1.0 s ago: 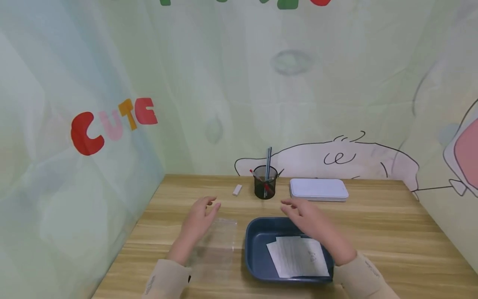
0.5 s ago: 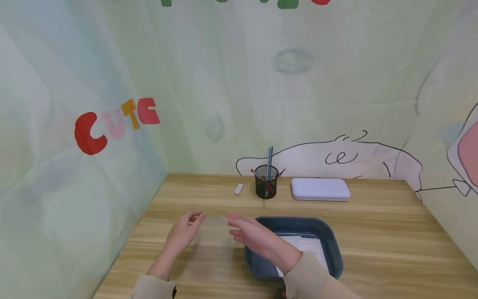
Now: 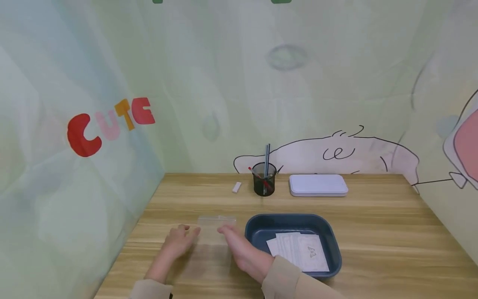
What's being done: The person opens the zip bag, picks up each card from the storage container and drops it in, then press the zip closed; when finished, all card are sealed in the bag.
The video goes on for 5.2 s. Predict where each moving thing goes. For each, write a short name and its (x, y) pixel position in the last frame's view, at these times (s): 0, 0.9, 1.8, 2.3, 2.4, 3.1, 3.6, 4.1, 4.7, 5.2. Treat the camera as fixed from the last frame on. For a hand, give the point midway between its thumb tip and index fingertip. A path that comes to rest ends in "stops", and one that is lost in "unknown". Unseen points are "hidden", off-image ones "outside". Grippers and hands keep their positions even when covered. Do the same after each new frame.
clear plastic zip bag: (211, 248) (201, 250) (195, 251) (197, 248) (198, 245) (199, 233) (218, 232) (247, 229) (265, 198) (258, 200)
left hand: (186, 225) (179, 232) (180, 233) (176, 228) (176, 225) (172, 214) (192, 211) (229, 207) (261, 210) (263, 213)
right hand: (211, 227) (209, 236) (195, 241) (195, 236) (196, 235) (204, 226) (234, 201) (260, 220) (277, 205) (266, 215)

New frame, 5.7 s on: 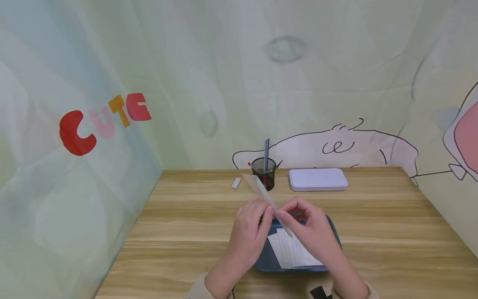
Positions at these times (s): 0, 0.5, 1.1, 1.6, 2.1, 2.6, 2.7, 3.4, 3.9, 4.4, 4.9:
clear plastic zip bag: (261, 198) (260, 198) (260, 199) (264, 205) (268, 203) (274, 201) (271, 203) (270, 204) (265, 213) (261, 213) (241, 212)
left hand: (264, 210) (265, 210) (264, 212) (263, 215) (263, 215) (265, 220) (267, 220) (276, 216) (278, 213) (264, 210) (242, 210)
right hand: (269, 211) (268, 210) (268, 213) (271, 214) (278, 206) (294, 195) (290, 198) (269, 216) (263, 222) (276, 214) (299, 235)

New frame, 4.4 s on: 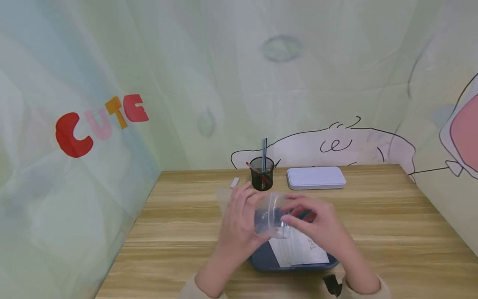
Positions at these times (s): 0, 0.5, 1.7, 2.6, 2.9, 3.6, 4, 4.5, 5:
clear plastic zip bag: (258, 213) (239, 211) (238, 217) (239, 217) (240, 216) (241, 217) stops
white butterfly card: (311, 248) (311, 248) (303, 239) (284, 209) (278, 211) (264, 216) (255, 217) (253, 220) hidden
left hand: (262, 209) (240, 210) (240, 216) (241, 215) (242, 215) (245, 216) (246, 216) stops
right hand: (274, 213) (298, 234) (292, 223) (293, 203) (287, 206) (272, 210) (260, 214) (249, 218) (255, 214)

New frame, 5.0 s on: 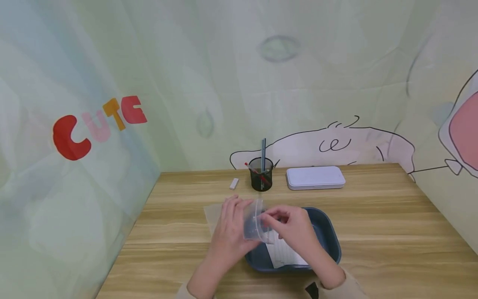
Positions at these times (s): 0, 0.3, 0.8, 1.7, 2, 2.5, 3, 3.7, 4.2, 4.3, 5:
white butterfly card: (300, 248) (300, 248) (300, 248) (297, 245) (297, 241) (298, 239) (295, 212) (286, 200) (271, 212) (269, 212) (261, 217)
right hand: (254, 215) (280, 216) (292, 239) (293, 230) (294, 228) (295, 222) (298, 205) (299, 201) (284, 213) (283, 213) (274, 216)

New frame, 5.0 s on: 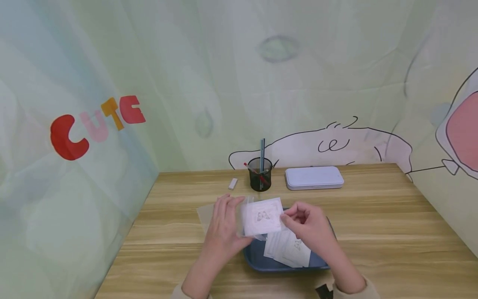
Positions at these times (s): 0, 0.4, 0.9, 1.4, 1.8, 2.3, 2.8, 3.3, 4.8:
white butterfly card: (263, 217) (256, 218) (248, 219) (247, 219) (242, 219) stops
white butterfly card: (297, 248) (297, 248) (297, 248) (297, 248) (297, 248) (297, 248) (295, 244) (290, 239) (281, 205)
right hand: (273, 216) (265, 216) (251, 221) (247, 219) (276, 213) (294, 236) (294, 239) (292, 235) (292, 215)

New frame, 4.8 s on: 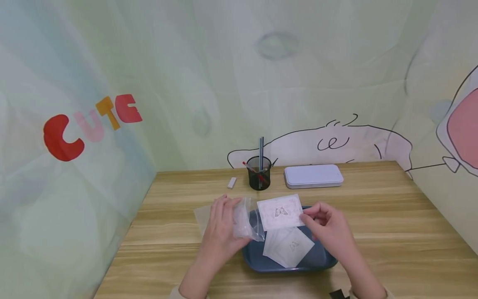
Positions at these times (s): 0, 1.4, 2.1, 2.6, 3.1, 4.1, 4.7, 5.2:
white butterfly card: (280, 212) (282, 219) (262, 233) (246, 230) (238, 228) (236, 228) stops
white butterfly card: (294, 247) (294, 247) (294, 247) (294, 247) (294, 247) (292, 247) (285, 221) (277, 214)
right hand: (291, 215) (291, 214) (274, 219) (256, 222) (251, 222) (291, 239) (289, 211) (288, 205)

